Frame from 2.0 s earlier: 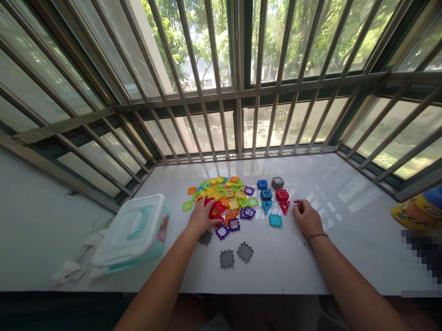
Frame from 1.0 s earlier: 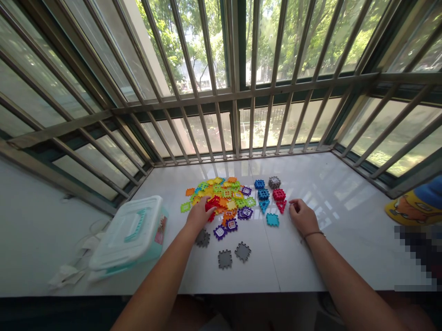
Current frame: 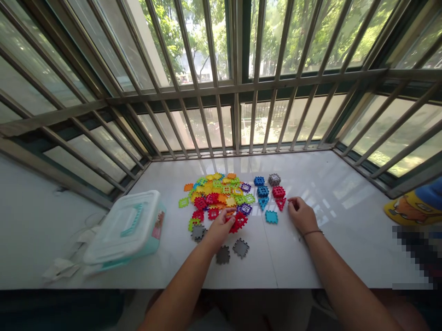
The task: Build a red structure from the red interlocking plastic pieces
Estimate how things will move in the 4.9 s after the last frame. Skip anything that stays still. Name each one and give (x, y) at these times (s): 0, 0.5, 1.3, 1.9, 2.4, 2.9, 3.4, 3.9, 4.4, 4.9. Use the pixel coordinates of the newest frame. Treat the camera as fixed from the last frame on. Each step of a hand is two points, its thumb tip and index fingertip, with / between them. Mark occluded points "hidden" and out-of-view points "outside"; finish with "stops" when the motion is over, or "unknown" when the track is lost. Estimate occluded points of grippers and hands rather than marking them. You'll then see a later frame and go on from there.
red square window tile: (240, 222) (263, 224) (258, 225) (258, 225) (256, 225) (255, 225) (255, 225) (269, 207) (279, 191) (278, 190)
left hand: (237, 216)/(236, 210) (257, 233)/(269, 230) (177, 214)/(178, 216) (182, 214)/(179, 217) stops
right hand: (290, 204)/(289, 202) (290, 204)/(288, 202) (286, 208)/(284, 206) (256, 233)/(258, 218) (256, 232)/(255, 215) (257, 232)/(253, 213) (255, 232)/(253, 210) (267, 212)/(274, 193) (279, 194)/(286, 176) (278, 193)/(282, 176)

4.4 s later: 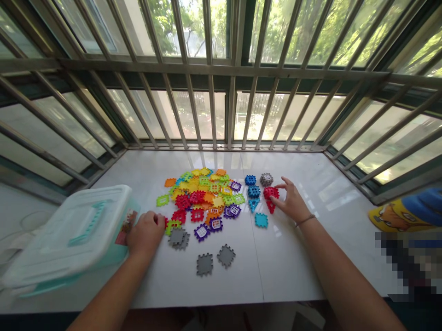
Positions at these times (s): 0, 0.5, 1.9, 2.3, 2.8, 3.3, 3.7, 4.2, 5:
red square window tile: (163, 222) (163, 223) (159, 224) (163, 217) (231, 254) (229, 250) (231, 257) (226, 247) (231, 248)
left hand: (159, 215)/(157, 221) (159, 215)/(157, 221) (158, 214)/(155, 221) (169, 215)/(163, 211) (221, 257)/(232, 261) (218, 253)/(226, 240) (224, 251)/(230, 250) (221, 250)/(227, 254) (229, 252)/(228, 244)
right hand: (271, 196)/(281, 177) (270, 195)/(275, 176) (253, 258)/(252, 243) (254, 254)/(251, 247) (235, 272)/(242, 242) (227, 262)/(231, 241) (234, 248)/(230, 249) (228, 257)/(231, 247) (234, 252)/(231, 247)

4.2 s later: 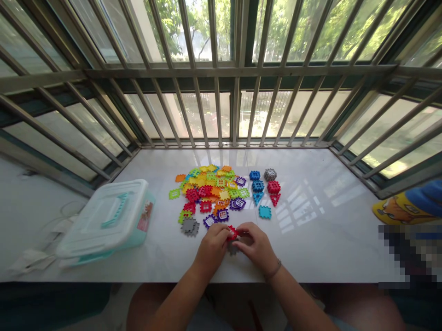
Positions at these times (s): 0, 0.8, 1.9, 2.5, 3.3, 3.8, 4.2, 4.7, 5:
red square window tile: (232, 234) (237, 235) (236, 229) (239, 228) (239, 229) (242, 227) (264, 216) (276, 186) (274, 185)
left hand: (228, 236)/(232, 239) (235, 238)/(234, 232) (234, 231)/(232, 233) (236, 232)/(234, 236) (237, 234)/(232, 238) (242, 234)/(236, 238) (191, 205)/(190, 214) (171, 199)/(171, 208) (172, 199)/(172, 207)
right hand: (234, 242)/(237, 233) (239, 238)/(236, 234) (239, 237)/(238, 232) (238, 237)/(243, 224) (239, 238)/(245, 221) (240, 238)/(246, 220) (258, 222)/(270, 209) (273, 185)/(282, 178) (271, 186)/(279, 180)

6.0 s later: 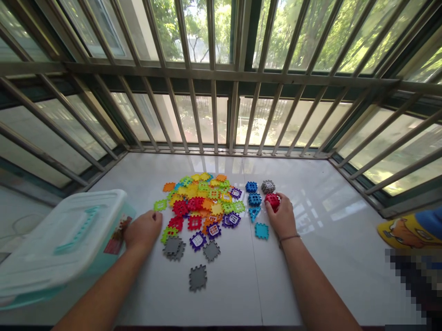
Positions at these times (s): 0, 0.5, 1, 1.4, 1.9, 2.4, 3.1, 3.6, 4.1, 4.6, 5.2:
red square window tile: (195, 203) (195, 203) (195, 203) (195, 203) (193, 202) (235, 213) (245, 249) (244, 249) (245, 247) (274, 209) (273, 199)
right hand: (267, 202)/(275, 193) (272, 202)/(280, 193) (221, 229)/(216, 218) (198, 216)/(198, 207) (194, 206)/(194, 208) (241, 207)/(237, 208) (240, 255)/(244, 235) (245, 257)/(247, 243) (246, 255)/(250, 251) (271, 214)/(283, 214) (272, 202)/(279, 197)

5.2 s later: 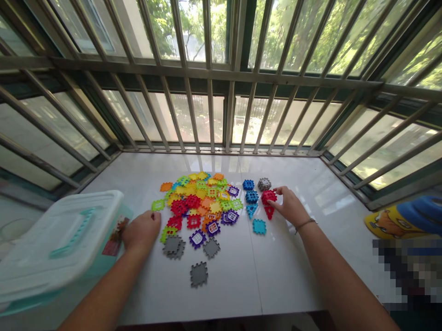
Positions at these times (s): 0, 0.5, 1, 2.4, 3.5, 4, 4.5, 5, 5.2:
red square window tile: (193, 222) (193, 222) (193, 222) (194, 222) (194, 220) (220, 223) (240, 250) stops
right hand: (268, 199)/(275, 193) (268, 199)/(273, 192) (267, 207)/(268, 199) (191, 229)/(194, 217) (197, 222)/(193, 218) (223, 225)/(224, 215) (243, 246)/(242, 240) (235, 262)/(240, 240) (234, 260)/(241, 240)

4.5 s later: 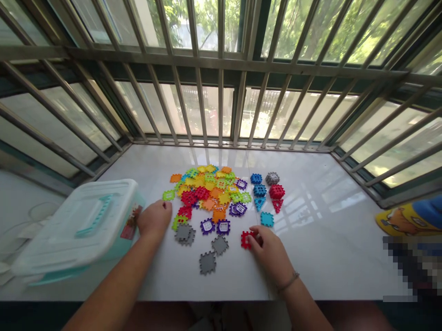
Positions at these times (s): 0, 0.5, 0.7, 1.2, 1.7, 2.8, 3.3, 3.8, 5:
red square window tile: (248, 240) (246, 243) (246, 242) (246, 242) (268, 218) (278, 190) stops
right hand: (252, 236)/(250, 231) (243, 251)/(248, 231) (242, 249)/(249, 231) (242, 245)/(250, 231) (264, 222)/(276, 208) (275, 192)/(282, 178) (274, 191)/(281, 179) (281, 202)/(287, 189) (299, 272)/(295, 265)

